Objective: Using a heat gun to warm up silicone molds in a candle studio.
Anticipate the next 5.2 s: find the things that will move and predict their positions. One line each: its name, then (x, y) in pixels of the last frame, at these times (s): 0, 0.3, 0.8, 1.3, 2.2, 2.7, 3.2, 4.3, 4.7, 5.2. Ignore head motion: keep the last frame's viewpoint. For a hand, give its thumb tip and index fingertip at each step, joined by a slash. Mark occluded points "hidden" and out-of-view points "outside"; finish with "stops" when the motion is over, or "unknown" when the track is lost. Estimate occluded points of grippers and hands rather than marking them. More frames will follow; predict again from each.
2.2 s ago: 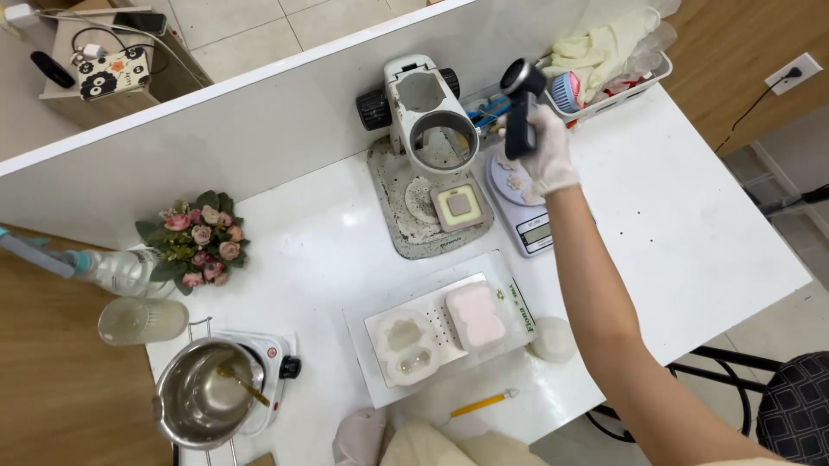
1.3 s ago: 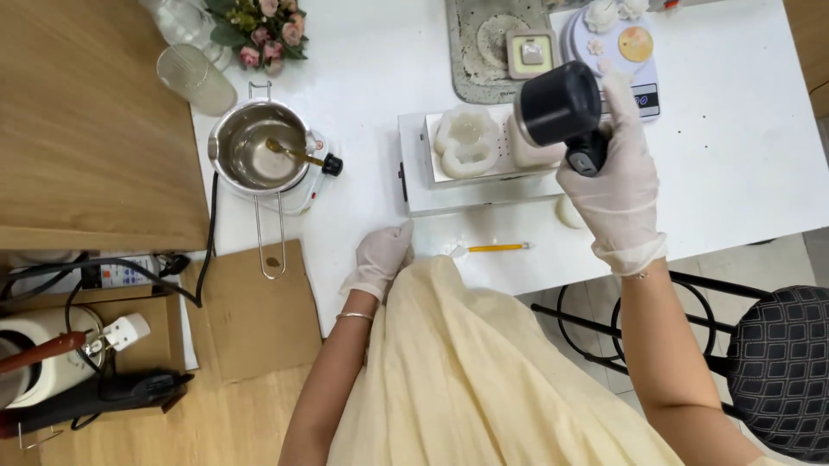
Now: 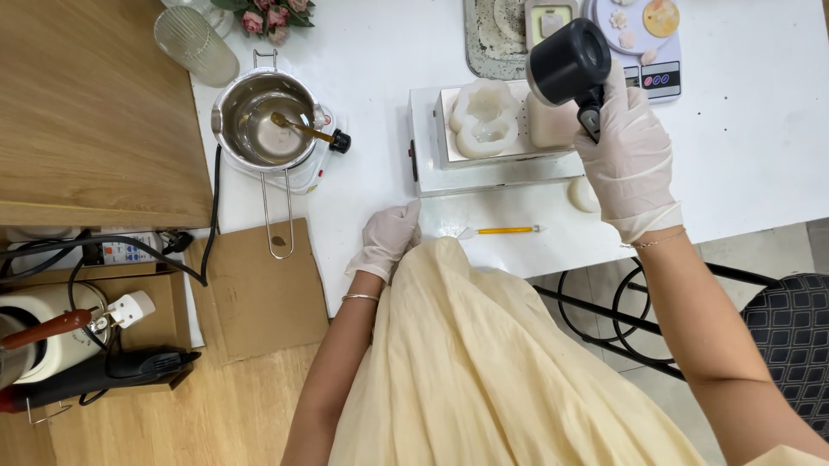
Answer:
black handheld heat gun: (573, 70) (572, 80) (524, 74) (524, 75) (528, 77) (526, 79) (542, 77) (462, 99) (475, 67) (478, 73)
left hand: (419, 200)/(419, 236) (419, 201)/(419, 234) (418, 201)/(418, 234) (418, 201)/(418, 235) (418, 200)/(417, 234) (418, 201)/(417, 233) (429, 220)/(422, 235) (480, 147)/(442, 127) (478, 119)/(442, 111) (480, 126)/(442, 116)
right hand: (589, 124)/(612, 56) (599, 121)/(618, 52) (567, 103)/(570, 50) (563, 105)/(567, 53) (565, 107)/(567, 58) (570, 109)/(565, 57) (566, 122)/(580, 70) (522, 216)/(511, 185) (563, 212)/(557, 186) (558, 197)/(551, 175)

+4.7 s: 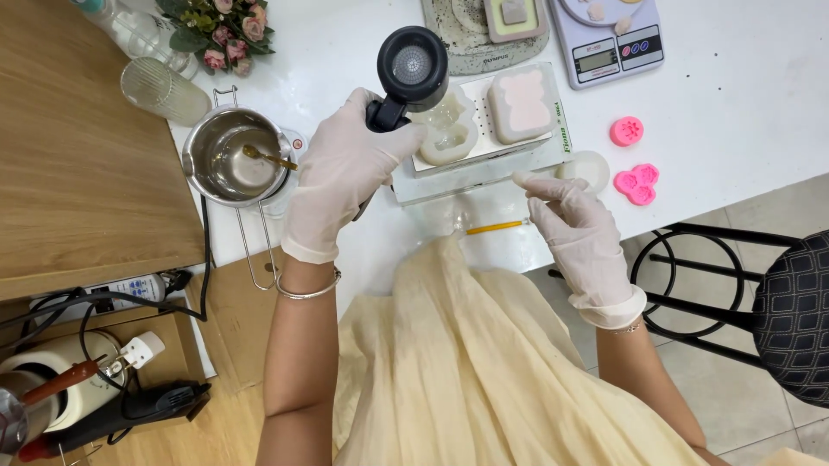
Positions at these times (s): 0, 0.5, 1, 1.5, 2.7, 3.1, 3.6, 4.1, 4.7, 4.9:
left hand: (418, 132)/(389, 126) (422, 139)/(389, 131) (430, 139)/(395, 128) (426, 141)/(391, 129) (431, 146)/(389, 131) stops

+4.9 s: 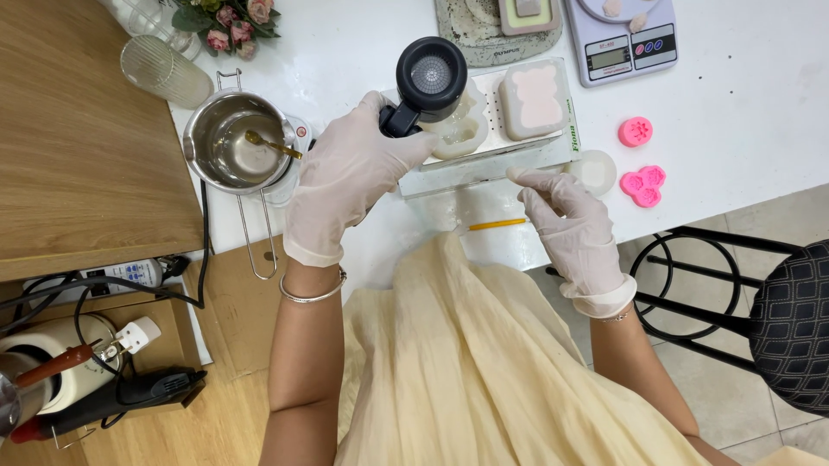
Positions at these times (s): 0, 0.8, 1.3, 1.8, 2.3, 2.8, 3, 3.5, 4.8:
black handheld heat gun: (426, 87) (424, 90) (422, 112) (424, 135) (421, 139) (422, 138) stops
left hand: (435, 143)/(395, 123) (434, 145)/(392, 127) (429, 162)/(388, 152) (431, 186)/(393, 169) (429, 189)/(392, 166) (430, 188)/(392, 165) (430, 188)/(392, 167) (430, 184)/(391, 169) (426, 181)/(388, 165)

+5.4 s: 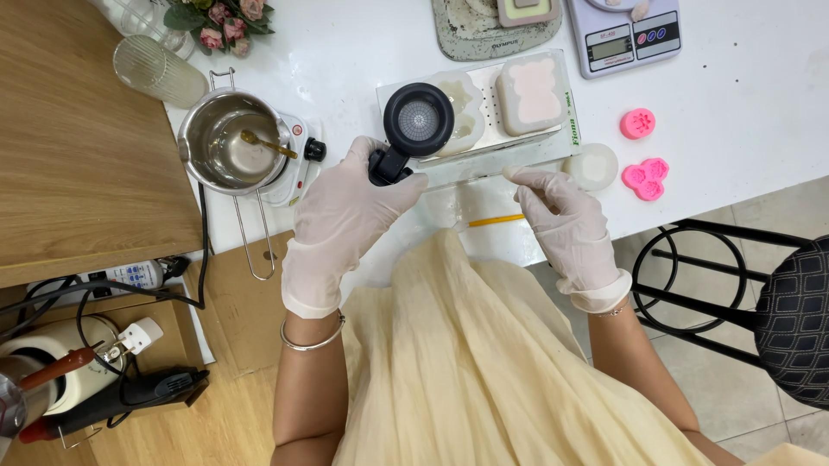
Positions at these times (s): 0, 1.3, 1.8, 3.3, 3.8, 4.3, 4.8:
translucent white bear-shaped silicone mold: (464, 109) (455, 108) (454, 97) (448, 65) (449, 62) (449, 66) (453, 76)
left hand: (423, 180)/(385, 163) (424, 181)/(394, 168) (427, 173)/(404, 165) (439, 171)/(424, 148) (441, 175)/(423, 153) (440, 177)/(421, 153) (431, 171)/(412, 153)
right hand: (521, 193)/(514, 178) (471, 182)/(492, 110) (468, 175)/(483, 109) (489, 149)/(484, 108) (491, 148)/(486, 111) stops

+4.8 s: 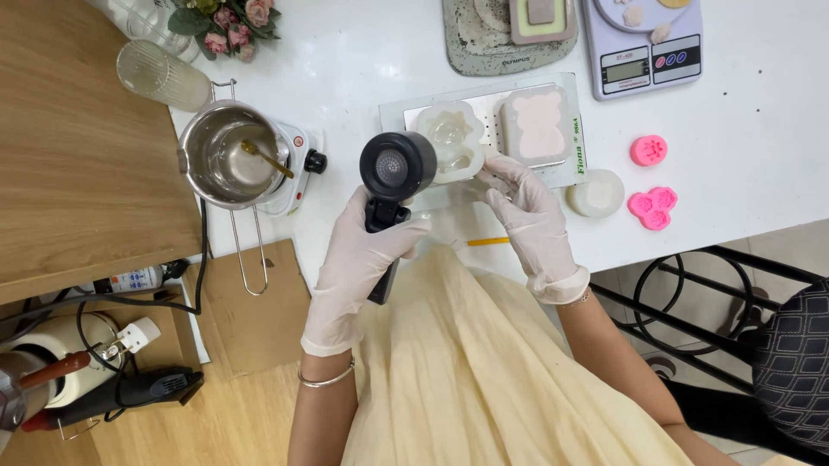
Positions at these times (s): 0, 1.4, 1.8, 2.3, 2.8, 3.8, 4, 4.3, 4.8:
black handheld heat gun: (394, 183) (430, 125) (427, 127) (426, 131) (425, 130) (407, 150) (405, 161) (407, 167) (408, 172)
translucent white bear-shaped silicone mold: (449, 140) (447, 207) stops
left hand: (425, 224)/(407, 199) (449, 189)/(416, 166) (453, 192)/(413, 166) (453, 194)/(411, 168) (455, 190)/(413, 169) (424, 209)/(397, 193) (421, 219)/(395, 198) (422, 226)/(396, 203) (424, 227)/(398, 210)

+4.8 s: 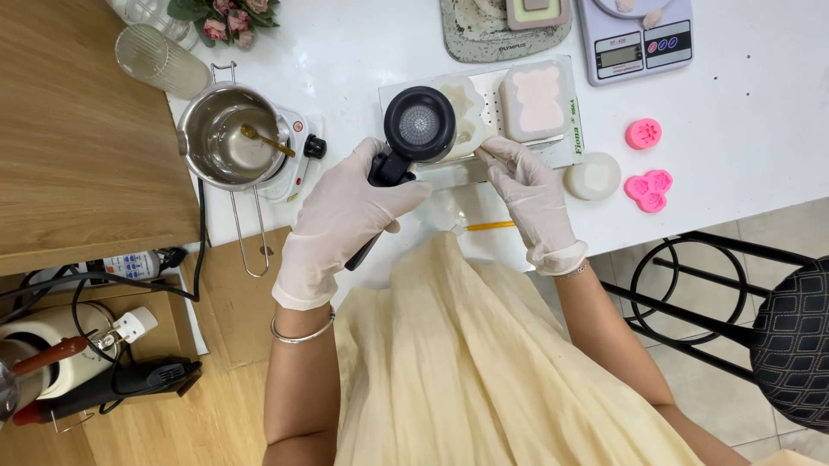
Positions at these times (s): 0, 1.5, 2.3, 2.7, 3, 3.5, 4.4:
black handheld heat gun: (413, 136) (425, 83) (430, 82) (431, 85) (428, 85) (425, 87) (500, 168)
left hand: (429, 189)/(402, 178) (438, 144)/(409, 128) (442, 142)/(409, 130) (441, 145)/(409, 134) (439, 144)/(408, 133) (434, 146)/(407, 131) (501, 240)/(482, 182)
right hand: (492, 172)/(486, 143) (491, 172)/(485, 145) (492, 172)/(485, 144) (492, 174)/(485, 146) (492, 172)/(485, 145) (491, 170)/(485, 146) (477, 232)/(493, 181)

